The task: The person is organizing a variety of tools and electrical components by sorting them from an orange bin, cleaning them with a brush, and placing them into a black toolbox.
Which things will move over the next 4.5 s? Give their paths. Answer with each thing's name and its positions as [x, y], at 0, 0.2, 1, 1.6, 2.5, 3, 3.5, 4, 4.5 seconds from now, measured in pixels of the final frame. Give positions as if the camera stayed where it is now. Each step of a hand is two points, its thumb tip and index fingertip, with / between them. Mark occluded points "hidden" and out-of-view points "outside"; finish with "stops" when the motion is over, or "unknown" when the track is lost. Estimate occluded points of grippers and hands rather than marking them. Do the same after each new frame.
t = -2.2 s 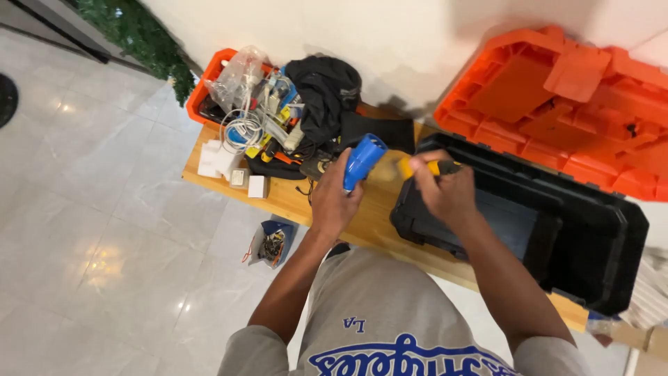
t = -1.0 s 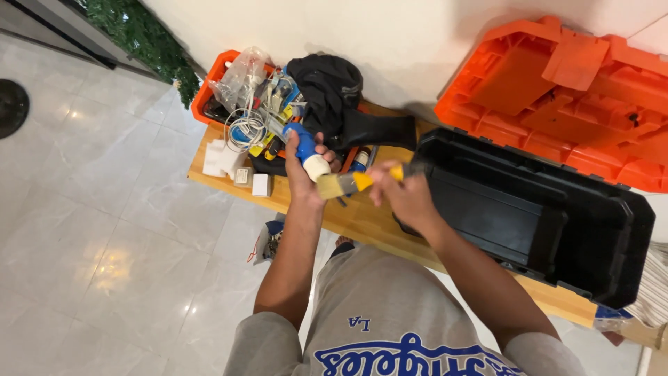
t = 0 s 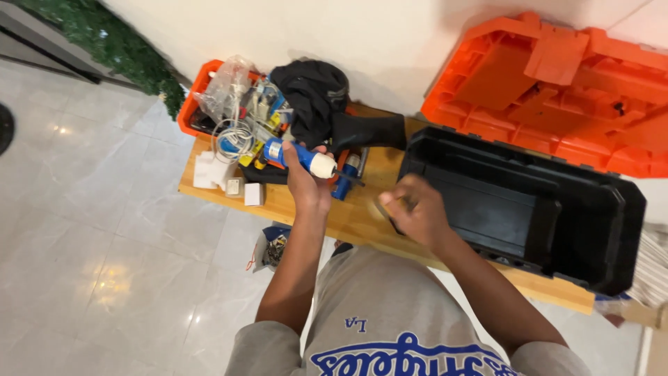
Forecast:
yellow-handled paintbrush: [395, 204] [447, 186] [446, 187] [445, 188] [466, 196] [481, 201] [501, 210] [402, 199] [423, 174]
blue and white industrial plug: [299, 158] [345, 151] [469, 185] [420, 199] stops
blue and white industrial plug: [347, 175] [347, 175] [347, 175] [347, 178] [349, 187] [360, 174] [387, 178] [359, 171] [356, 186]
left hand: [285, 144]/[305, 145] [338, 141]/[336, 135] [388, 168]/[384, 159] [353, 200]/[331, 193] [356, 206]/[349, 202] [354, 193]/[355, 179] [398, 199]/[388, 170] [376, 196]/[349, 167] [373, 206]/[346, 177]
right hand: [381, 198]/[392, 197] [435, 168]/[429, 159] [456, 203]/[451, 184] [417, 198]/[402, 195] [429, 187]/[430, 172] [457, 177]/[457, 188] [544, 188]/[504, 198] [401, 207]/[398, 194] [403, 147]/[395, 136]

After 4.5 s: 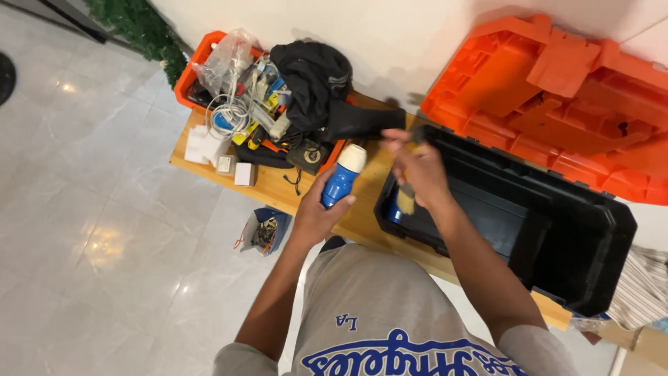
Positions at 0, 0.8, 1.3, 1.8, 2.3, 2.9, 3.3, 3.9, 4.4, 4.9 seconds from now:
yellow-handled paintbrush: [410, 172] [413, 173] [420, 159] [399, 182] [390, 184] [358, 188] [372, 197] [368, 203] [390, 175] [409, 156]
blue and white industrial plug: [342, 178] [356, 170] [346, 161] [343, 151] [333, 137] [323, 148] [314, 148] [330, 155] [337, 161] [333, 179]
left hand: [357, 199]/[334, 166] [369, 191]/[353, 163] [334, 158]/[341, 150] [330, 141]/[348, 146] [329, 122]/[345, 126] [299, 122]/[333, 130] [293, 119]/[327, 138] [311, 125]/[355, 127] [321, 137]/[349, 136] [341, 165]/[353, 156]
right hand: [393, 143]/[386, 130] [447, 155]/[417, 148] [431, 162]/[425, 153] [406, 183]/[404, 177] [397, 187]/[394, 176] [355, 195]/[353, 180] [376, 202]/[374, 191] [370, 209]/[369, 199] [398, 178]/[396, 171] [415, 158]/[412, 152]

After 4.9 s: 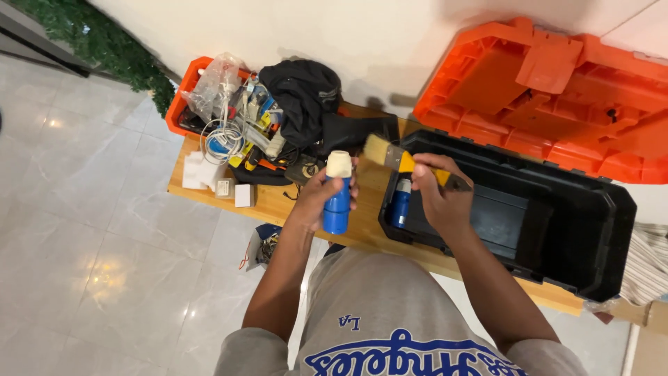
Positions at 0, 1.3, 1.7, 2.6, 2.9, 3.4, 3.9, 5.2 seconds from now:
yellow-handled paintbrush: [411, 164] [372, 198] [375, 192] [372, 182] [356, 203] [432, 221] [460, 192] hidden
blue and white industrial plug: [337, 193] [335, 192] [332, 196] [294, 165] [314, 167] [354, 169] [443, 183] [413, 204]
left hand: [345, 179]/[354, 168] [312, 162]/[347, 152] [315, 158]/[358, 160] [273, 140]/[298, 131] [291, 142]/[316, 144] [340, 139]/[345, 138] [453, 163]/[439, 152] [374, 181]/[374, 172]
right hand: [418, 165]/[414, 159] [373, 212]/[370, 199] [379, 207]/[374, 186] [371, 193]/[367, 177] [358, 221]/[352, 203] [438, 201]/[427, 210] [437, 198]/[446, 181] [416, 203]/[423, 212]

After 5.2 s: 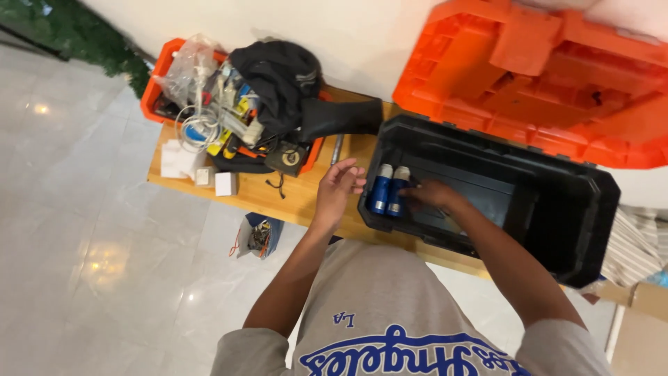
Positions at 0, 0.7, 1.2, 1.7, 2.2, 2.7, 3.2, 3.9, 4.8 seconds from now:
yellow-handled paintbrush: hidden [352, 232] [321, 195] [317, 179] [323, 161] [319, 182] [307, 147] [319, 177] [355, 161]
blue and white industrial plug: [398, 191] [387, 182] stops
dark square box with round gold sticker: [286, 157] [289, 157] [300, 179] [296, 166] [293, 145] [278, 137] [281, 160] [283, 162] [290, 175]
left hand: [353, 169]/[355, 160] [295, 161]/[269, 170] [293, 176]/[286, 168] [281, 174]/[287, 149] [271, 141]/[271, 131] [240, 112]/[265, 109] [258, 123]/[299, 135] [254, 117]/[302, 131] [276, 212]/[296, 132]
right hand: [401, 190]/[409, 199] [347, 213]/[341, 210] [304, 194]/[313, 182] [311, 188]/[322, 175] [320, 168]/[326, 158] [317, 181]/[321, 172] [297, 164]/[298, 155] [311, 183]/[334, 179] [368, 157]/[379, 142]

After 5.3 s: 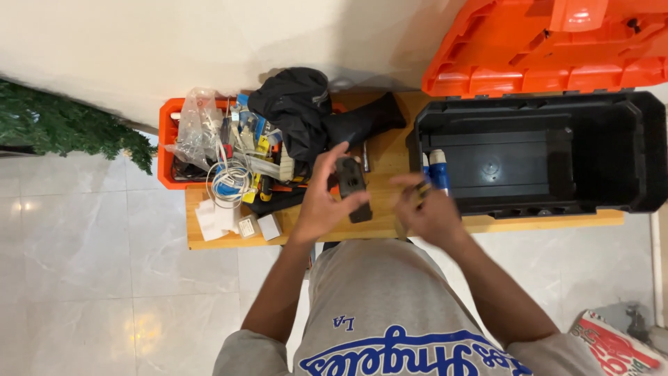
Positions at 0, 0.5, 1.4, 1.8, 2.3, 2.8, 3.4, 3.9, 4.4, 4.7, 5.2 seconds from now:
yellow-handled paintbrush: [415, 201] [398, 219] [421, 211] [452, 198] [414, 219] [418, 226] [429, 232] [536, 203] [553, 161] [516, 146] [466, 127]
dark square box with round gold sticker: [353, 189] [370, 173] [368, 171] [364, 176] [383, 190] [386, 197] [397, 185] [491, 156] [505, 134] [479, 129] [425, 127]
left hand: [371, 197]/[345, 142] [354, 155]/[353, 146] [349, 157]/[356, 155] [345, 158]/[353, 156] [374, 181]/[370, 152] [384, 191]/[378, 159] [384, 177]/[379, 155] [489, 176]/[464, 129] [463, 151]/[452, 134] [451, 169]/[443, 156] [454, 174]/[448, 162]
right hand: [403, 203]/[393, 179] [397, 186]/[392, 215] [416, 215]/[418, 216] [455, 186]/[452, 180] [414, 208]/[405, 191] [415, 206]/[403, 191] [446, 194]/[420, 178] [545, 150]/[536, 131] [522, 127]/[517, 121] [481, 141]/[483, 118] [426, 137]/[419, 128]

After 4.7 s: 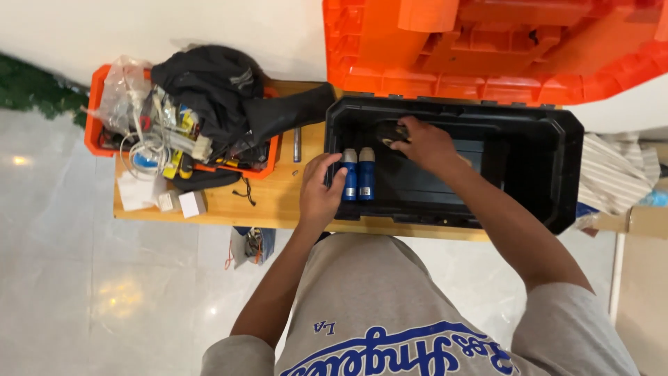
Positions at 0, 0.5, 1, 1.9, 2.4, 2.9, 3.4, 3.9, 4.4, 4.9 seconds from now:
yellow-handled paintbrush: [427, 156] [391, 131] [435, 157] [431, 162] [419, 158] [406, 153] [391, 148] [282, 208] [274, 189] [288, 184]
dark square box with round gold sticker: [391, 134] [349, 126] [365, 133] stops
off-white ribbed plastic piece: [202, 148] [202, 148] [202, 148] [202, 148] [202, 148] [202, 148] [202, 148] [202, 148] [204, 131] [173, 127]
left hand: [343, 171]/[339, 156] [353, 176]/[351, 163] [363, 179]/[366, 171] [365, 165]/[358, 158] [383, 183]/[383, 172] [312, 168]/[312, 156] [297, 170]/[298, 173] [245, 187]/[248, 175] [209, 139]/[201, 138] [172, 142]/[172, 137]
right hand: [393, 146]/[402, 124] [351, 137]/[345, 126] [384, 151]/[381, 123] [381, 151]/[381, 129] [378, 149]/[384, 129] [375, 178]/[378, 182] [376, 154]/[378, 152] [282, 235]/[272, 215] [269, 209]/[276, 200] [286, 200]/[286, 194]

